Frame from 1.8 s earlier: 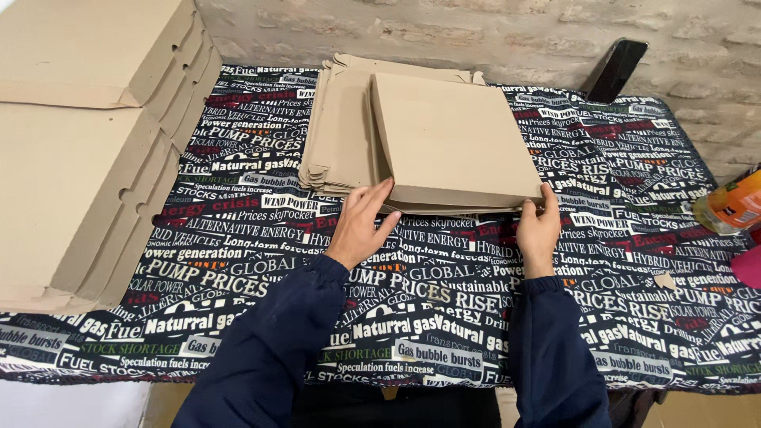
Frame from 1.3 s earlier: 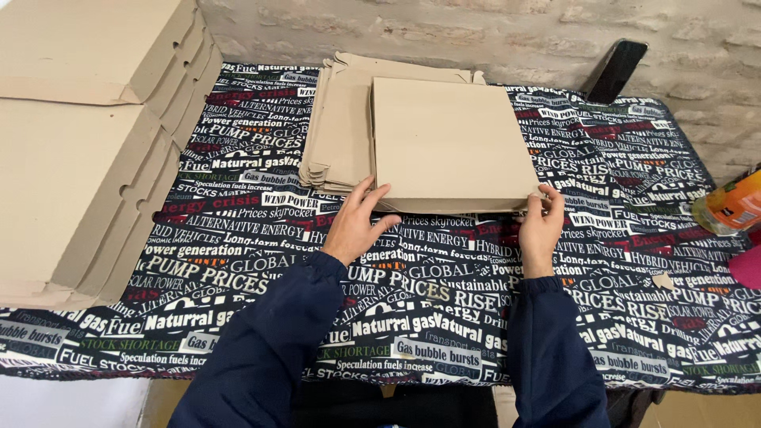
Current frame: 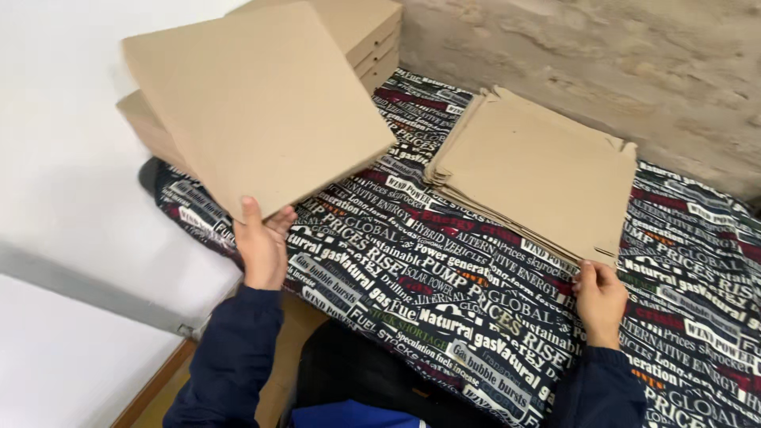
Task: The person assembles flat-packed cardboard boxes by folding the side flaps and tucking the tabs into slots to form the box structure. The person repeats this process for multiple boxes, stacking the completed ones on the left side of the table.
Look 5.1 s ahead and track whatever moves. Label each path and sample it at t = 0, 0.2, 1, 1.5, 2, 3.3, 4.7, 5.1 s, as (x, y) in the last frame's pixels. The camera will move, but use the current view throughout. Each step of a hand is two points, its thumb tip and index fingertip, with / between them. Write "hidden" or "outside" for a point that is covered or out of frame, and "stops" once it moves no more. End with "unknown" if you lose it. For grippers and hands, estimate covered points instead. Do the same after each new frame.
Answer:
brown cardboard pizza box: (259, 105) (211, 120) (226, 93) (243, 95) stops
brown cardboard pizza box: (541, 172) (541, 172) (541, 172) (541, 172) (541, 172) (542, 169) (562, 176) (558, 176)
left hand: (246, 200)/(246, 186) (199, 202)/(207, 206) (252, 159)/(230, 152) (273, 157)/(255, 145) (455, 204)/(453, 185) (449, 192)/(450, 190) (471, 193)/(476, 186) (465, 190)/(468, 180)
right hand: (588, 263)/(580, 265) (582, 263)/(573, 265) (576, 267)/(569, 267) (560, 261)/(573, 252) (563, 252)/(571, 244) (589, 257)/(605, 250) (563, 239)/(579, 235) (552, 242)/(561, 241)

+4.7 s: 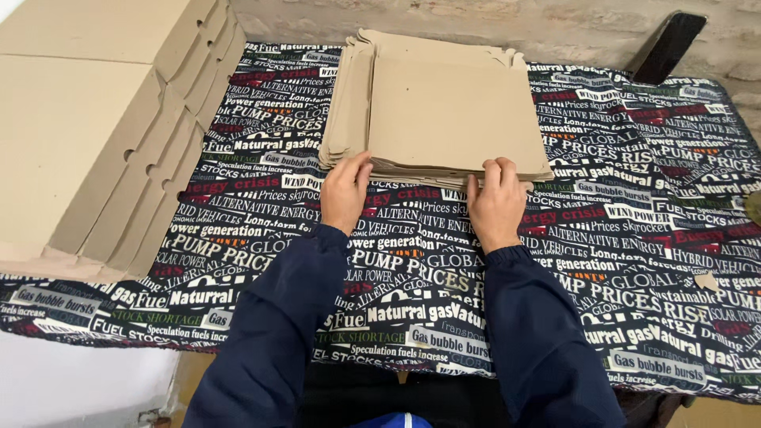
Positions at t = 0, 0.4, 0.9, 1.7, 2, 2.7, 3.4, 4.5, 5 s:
brown cardboard pizza box: (452, 109) (449, 111) (415, 125) (449, 125) (404, 147) (480, 135) (481, 133) (493, 129) (491, 129)
left hand: (368, 164)/(371, 154) (362, 163)/(360, 151) (344, 166)/(341, 145) (339, 159)/(341, 150) (292, 166)/(280, 139) (403, 201)/(411, 192) (406, 197)/(404, 192) (422, 186)/(428, 180) (397, 195)/(403, 184)
right hand: (474, 176)/(486, 166) (465, 182)/(473, 178) (503, 180)/(525, 150) (439, 201)/(455, 193) (469, 183)/(481, 188) (443, 206)/(451, 189) (442, 212)/(455, 191) (466, 192)/(473, 183) (447, 208)/(456, 202)

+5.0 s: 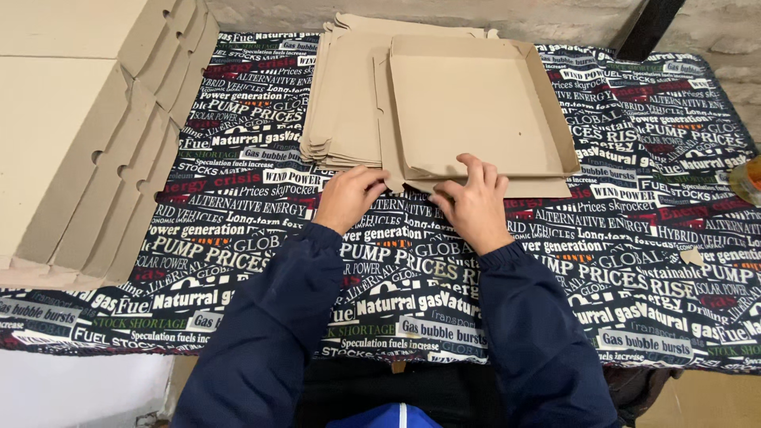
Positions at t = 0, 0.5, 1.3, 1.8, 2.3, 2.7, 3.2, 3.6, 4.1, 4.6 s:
brown cardboard pizza box: (476, 114) (474, 114) (474, 120) (392, 115) (449, 105) (443, 104) (450, 103) (450, 103) (449, 103) (452, 93)
left hand: (383, 186)/(389, 174) (399, 178)/(400, 174) (364, 161)/(364, 153) (337, 164)/(336, 148) (376, 166)/(378, 156) (359, 172)/(356, 169) (380, 163)/(380, 160) (367, 161)/(374, 152) (382, 176)/(371, 149) (387, 169)/(372, 151)
right hand: (434, 197)/(443, 190) (432, 181)/(444, 182) (436, 200)/(449, 185) (462, 170)/(482, 143) (439, 187)/(444, 162) (432, 187)/(441, 163) (432, 191)/(441, 172) (433, 188)/(442, 173) (396, 167)/(394, 156) (421, 105)/(422, 96)

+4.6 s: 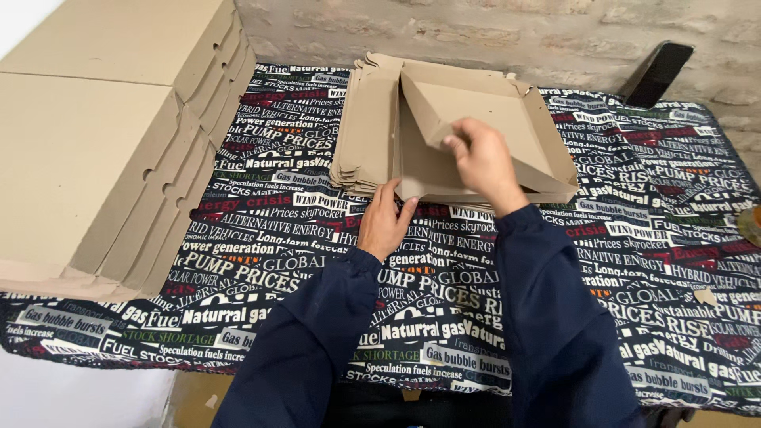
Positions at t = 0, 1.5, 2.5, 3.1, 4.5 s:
brown cardboard pizza box: (478, 131) (501, 138) (467, 150) (136, 50) (73, 12)
left hand: (413, 197)/(398, 180) (416, 198)/(422, 181) (375, 196)/(375, 174) (10, 131)/(44, 127) (166, 71)/(114, 46)
right hand: (449, 140)/(450, 132) (572, 184)/(594, 181) (587, 190)/(565, 186) (546, 193)/(534, 195) (494, 206)/(497, 203)

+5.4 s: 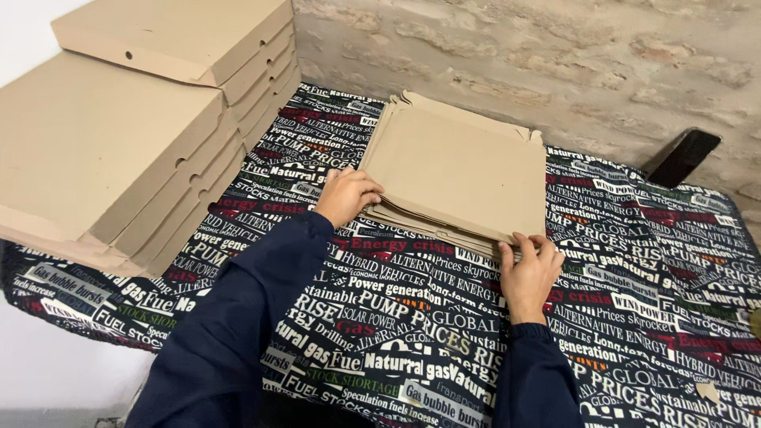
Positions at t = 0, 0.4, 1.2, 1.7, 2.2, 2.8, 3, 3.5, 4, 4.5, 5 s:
brown cardboard pizza box: (461, 169) (461, 171) (463, 175) (461, 174) (462, 173) (466, 176) (465, 173) (467, 174) (468, 179) (459, 196) (471, 182)
left hand: (381, 199)/(380, 192) (384, 199)/(385, 196) (367, 236)/(361, 208) (365, 221)/(366, 216) (372, 221)/(373, 214) (382, 230)/(385, 213) (368, 224)/(370, 218) (385, 219)/(384, 214) (373, 211)/(373, 201) (345, 213)/(337, 180) (430, 267)/(452, 248)
right hand: (502, 245)/(516, 237) (507, 257)/(516, 238) (502, 244)/(505, 241) (498, 248)/(512, 242) (484, 252)/(500, 233) (487, 251)/(502, 244) (489, 249)/(501, 248) (490, 246)/(499, 248) (482, 252)/(498, 242) (461, 258)/(476, 261) (490, 250)/(510, 231)

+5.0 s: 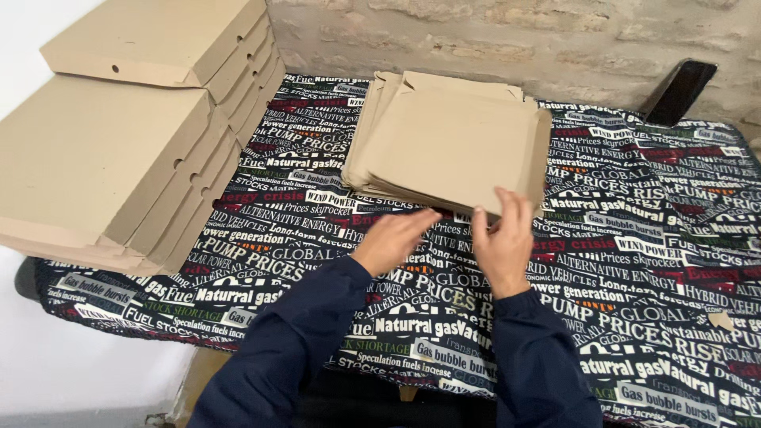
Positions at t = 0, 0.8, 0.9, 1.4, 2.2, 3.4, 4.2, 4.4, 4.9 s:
brown cardboard pizza box: (458, 147) (470, 147) (473, 149) (473, 149) (476, 155) (439, 165) (471, 163) stops
left hand: (424, 234)/(442, 213) (382, 197)/(376, 191) (385, 200)/(380, 196) (396, 204)/(404, 199) (374, 217)/(387, 206) (346, 187)/(340, 166) (391, 219)/(395, 208) (392, 233)/(393, 219) (392, 229)/(396, 224)
right hand: (479, 209)/(496, 188) (462, 216)/(471, 211) (461, 220)/(473, 217) (456, 226)/(473, 216) (463, 220)/(474, 220) (445, 238)/(452, 233) (454, 227)/(461, 225) stops

